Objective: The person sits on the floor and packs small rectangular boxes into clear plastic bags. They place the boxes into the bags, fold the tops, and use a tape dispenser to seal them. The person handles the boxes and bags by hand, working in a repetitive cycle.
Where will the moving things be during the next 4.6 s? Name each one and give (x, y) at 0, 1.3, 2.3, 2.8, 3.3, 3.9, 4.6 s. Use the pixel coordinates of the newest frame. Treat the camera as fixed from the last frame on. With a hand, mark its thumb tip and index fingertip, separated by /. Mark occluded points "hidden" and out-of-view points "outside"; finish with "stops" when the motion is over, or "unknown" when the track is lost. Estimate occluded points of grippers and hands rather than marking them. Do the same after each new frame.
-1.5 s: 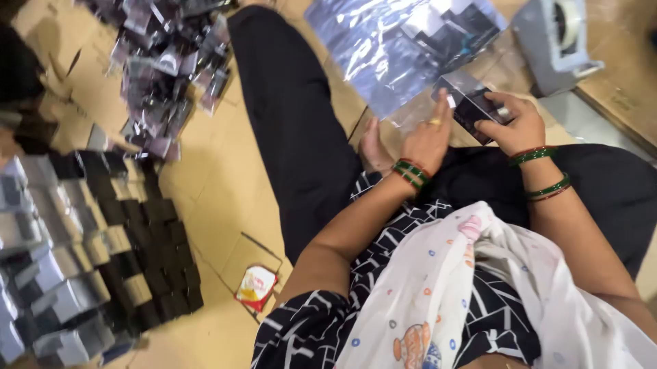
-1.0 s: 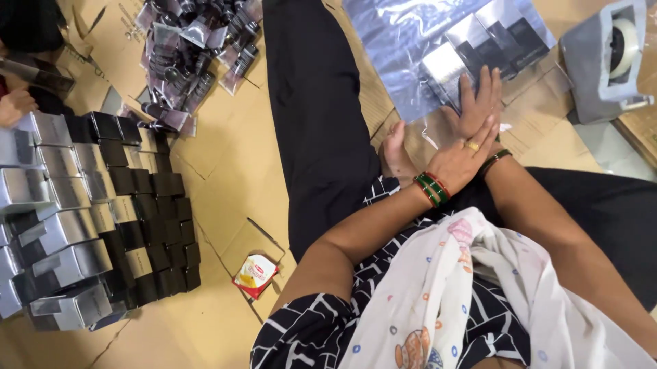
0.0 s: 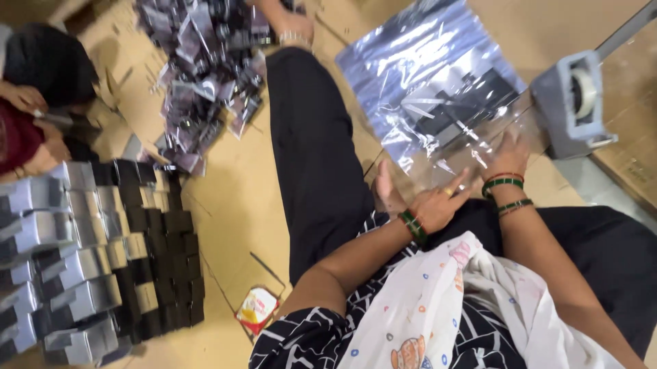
clear plastic bag: (467, 128) (462, 145) stops
left hand: (450, 204)/(474, 184) (444, 218)/(446, 213) (423, 245)/(427, 239) (418, 246)/(422, 241) (414, 244)/(418, 239) (406, 251)/(409, 247) (436, 231)/(431, 227)
right hand: (480, 151)/(506, 130) outside unknown

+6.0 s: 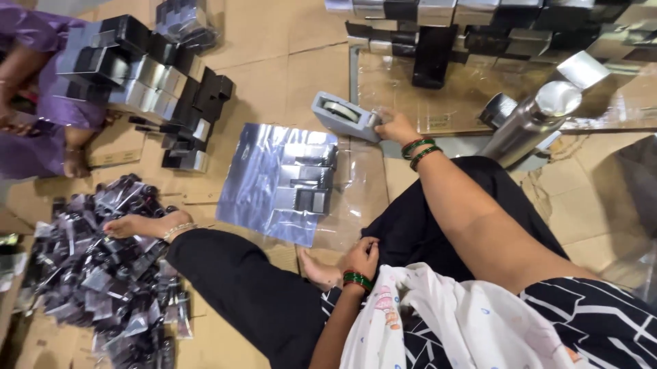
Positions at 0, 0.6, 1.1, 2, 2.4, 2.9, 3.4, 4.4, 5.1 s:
black and silver box: hidden (446, 5) (443, 5) (305, 185) (290, 197) (297, 198) (302, 201) (353, 254) (299, 235)
black and silver box: hidden (487, 7) outside (299, 220) (282, 238) (289, 235) (292, 238) (388, 257) (323, 212)
left hand: (375, 245)/(376, 242) (374, 248)/(375, 245) (374, 246)/(373, 243) (267, 247)/(297, 204) (249, 252)/(269, 219) (252, 249)/(274, 216) (257, 246)/(279, 218) (322, 232)/(316, 224) (268, 239)/(292, 209)
right hand: (377, 130)/(380, 113) (456, 37)/(452, 51) (461, 3)/(455, 10) (331, 212)/(324, 206) (328, 232)/(308, 233) (326, 226)/(321, 190) (322, 241)/(321, 194) (370, 240)/(330, 226) (339, 215)/(332, 182)

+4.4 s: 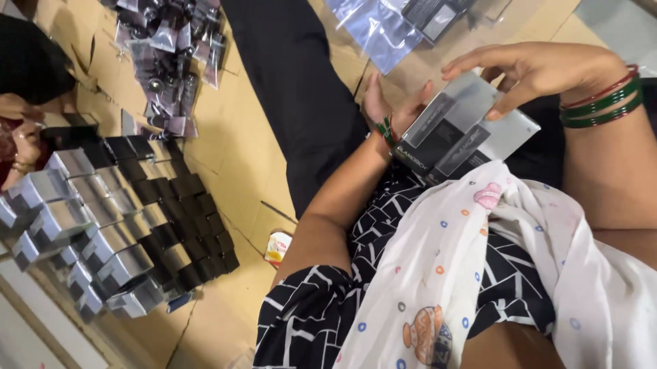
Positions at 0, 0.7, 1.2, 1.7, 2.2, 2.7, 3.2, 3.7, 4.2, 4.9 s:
clear plastic bag: (452, 26) (452, 26) (452, 26) (452, 26) outside (464, 4) outside outside outside outside
black and silver box: (443, 123) (384, 76) (392, 71) (424, 53) outside outside (602, 7) (508, 43) (504, 44) (454, 16)
black and silver box: (488, 149) (442, 53) (443, 34) (460, 22) outside outside (598, 13) (527, 16) (522, 14) outside
left hand: (420, 78)/(411, 63) (352, 55)/(398, 25) (356, 60)/(399, 29) (396, 57)/(427, 45) outside (464, 65)/(482, 30) (458, 38)/(463, 3) (448, 15)/outside (445, 18)/outside (486, 19)/outside
right hand: (489, 119)/(446, 75) (472, 64)/(489, 6) (455, 73)/(473, 26) (422, 118)/(496, 8) (641, 26)/outside outside (592, 71)/outside (528, 79)/outside (518, 76)/outside (462, 67)/outside

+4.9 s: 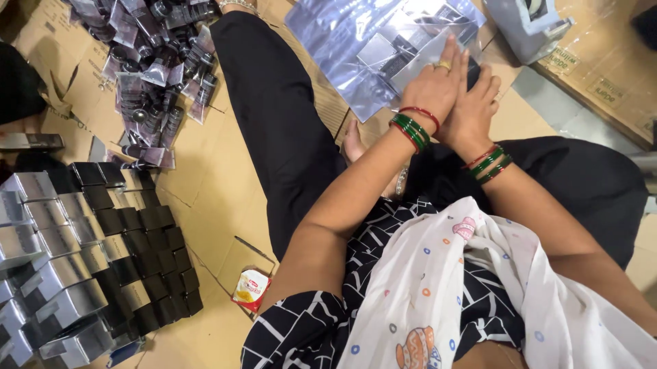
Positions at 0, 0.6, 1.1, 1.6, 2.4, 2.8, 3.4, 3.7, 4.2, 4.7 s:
clear plastic bag: (426, 53) (414, 45) (414, 46) (415, 50) (415, 59) (410, 63) (421, 58) (428, 54) (433, 49) (433, 56)
black and silver box: (426, 82) (425, 77) (415, 91) (415, 91) (415, 91) (429, 89) (427, 53) (413, 39) (419, 41) (419, 39)
black and silver box: (460, 64) (442, 35) (458, 44) (448, 51) (447, 35) (447, 35) (447, 35) (447, 35) (454, 18) (455, 8)
left hand: (445, 81)/(454, 47) (430, 94)/(433, 63) (426, 90)/(424, 63) (436, 90)/(448, 58) (443, 103)/(452, 76) (423, 116)/(431, 69) (434, 107)/(450, 72) (440, 108)/(456, 77) (453, 113)/(467, 77) (455, 125)/(477, 100)
right hand: (427, 118)/(469, 53) (435, 80)/(483, 25) (478, 71)/(498, 48) (473, 73)/(488, 41) (479, 57)/(486, 35) (455, 116)/(459, 71) (456, 79)/(474, 63) (484, 43)/(480, 39) (419, 81)/(481, 39) (422, 70)/(489, 37)

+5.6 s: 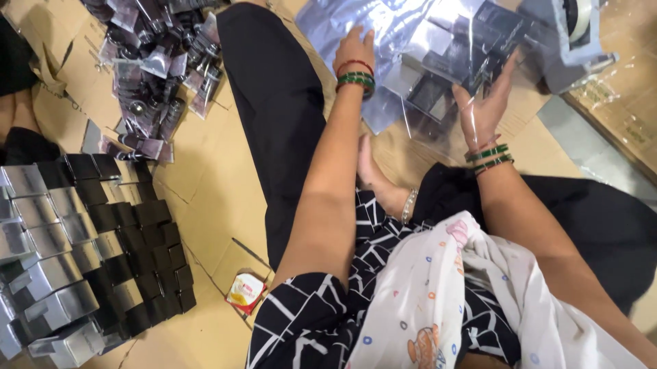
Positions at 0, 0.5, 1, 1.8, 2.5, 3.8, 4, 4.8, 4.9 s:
clear plastic bag: (462, 72) (458, 65) (459, 67) (457, 62) (450, 59) (450, 59) (450, 59) (458, 61) (462, 56)
black and silver box: (452, 56) (455, 55) (453, 58) (454, 62) (436, 55) stops
black and silver box: (483, 26) (489, 16) (490, 18) (483, 34) (463, 24) stops
black and silver box: hidden hidden hidden hidden hidden (407, 89) (427, 95) (601, 48) (601, 62)
left hand: (375, 33)/(365, 29) (393, 29)/(379, 42) (394, 2)/(387, 9) outside (356, 129)/(351, 119) (389, 95)/(388, 84) (410, 104)/(405, 93) (466, 126)/(470, 122) (464, 123)/(474, 114)
right hand: (457, 90)/(513, 53) (456, 90)/(521, 55) (455, 95)/(518, 61) (446, 100)/(511, 58) outside (432, 144)/(452, 83) (455, 135)/(467, 88) outside/(646, 53) outside/(647, 63)

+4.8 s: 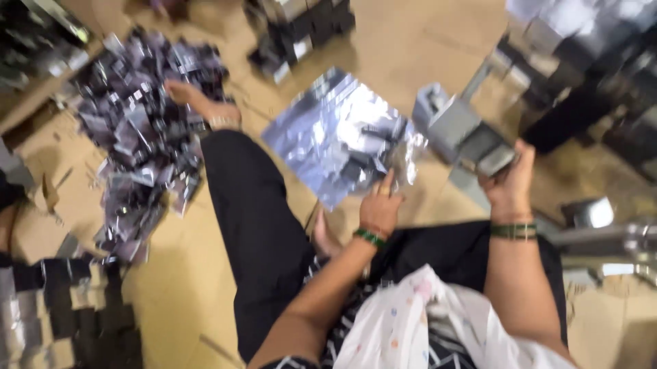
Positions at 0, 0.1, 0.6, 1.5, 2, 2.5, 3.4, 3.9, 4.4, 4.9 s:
clear plastic bag: (380, 154) (381, 150) (367, 158) (373, 156) (339, 159) (326, 171) (359, 164) (366, 174) (365, 179) (372, 175)
black and silver box: (470, 138) (474, 147) (440, 182) (416, 185) (379, 191) (341, 174) (353, 174) (357, 179) (340, 185) (344, 183)
left hand: (398, 200)/(401, 197) (396, 198)/(402, 190) (379, 200)/(386, 175) (383, 205)/(388, 175) (367, 201)/(368, 175) (373, 200)/(372, 179) (389, 218)/(391, 204) (383, 242)/(390, 220) (321, 192)/(327, 198) (321, 188)/(324, 189)
right hand: (522, 139)/(498, 140) (521, 142)/(502, 146) (467, 165)/(460, 168) (436, 204)/(431, 180) (408, 184)/(400, 184) (386, 171)/(382, 179) (378, 192)/(366, 192) (370, 196)/(365, 200) (356, 197)/(354, 199) (441, 158)/(447, 162)

